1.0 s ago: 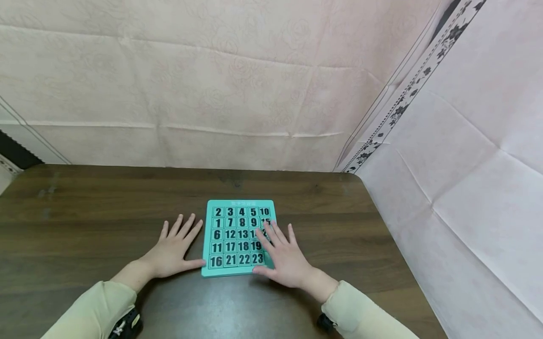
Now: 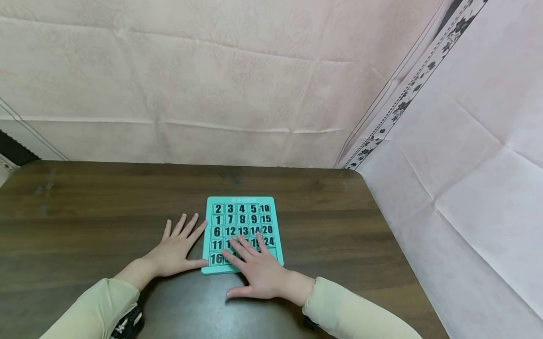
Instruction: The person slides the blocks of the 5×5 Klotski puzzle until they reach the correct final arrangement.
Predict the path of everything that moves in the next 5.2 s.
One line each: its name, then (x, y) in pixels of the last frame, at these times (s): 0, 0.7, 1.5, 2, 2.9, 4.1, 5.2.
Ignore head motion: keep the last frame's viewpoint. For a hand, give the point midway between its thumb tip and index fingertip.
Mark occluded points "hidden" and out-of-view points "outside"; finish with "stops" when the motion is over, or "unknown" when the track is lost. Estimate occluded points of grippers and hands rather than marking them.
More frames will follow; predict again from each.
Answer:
number 2 tile: (218, 209) (218, 209) (218, 209) (218, 209) (218, 209) hidden (231, 208)
number 20 tile: (267, 230) (267, 230) (267, 230) (268, 230) (270, 241) stops
number 24 tile: (269, 241) (269, 241) (269, 242) (269, 243) (271, 254) hidden (270, 254)

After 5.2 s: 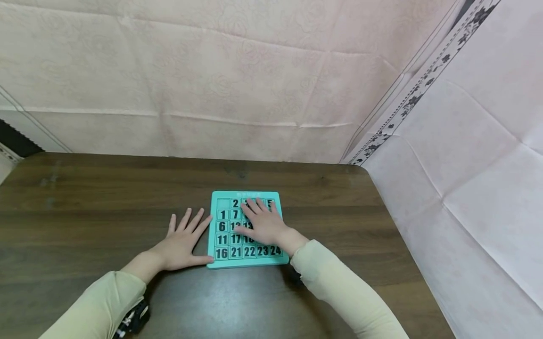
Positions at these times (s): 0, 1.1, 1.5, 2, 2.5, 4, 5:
number 1 tile: (223, 215) (224, 206) stops
number 16 tile: (221, 253) (221, 253) (221, 253) (221, 253) hidden (223, 239) (223, 239)

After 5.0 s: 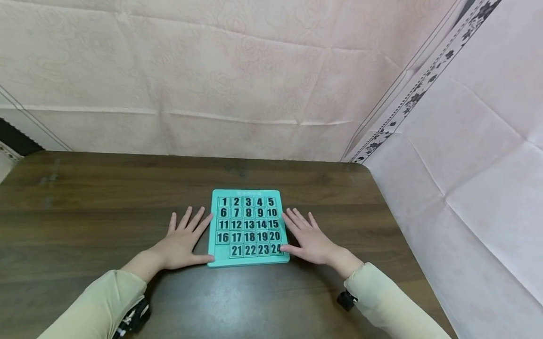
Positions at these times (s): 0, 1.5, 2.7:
number 24 tile: (276, 249) (262, 250) (263, 250)
right hand: (279, 231) (270, 269) (285, 238)

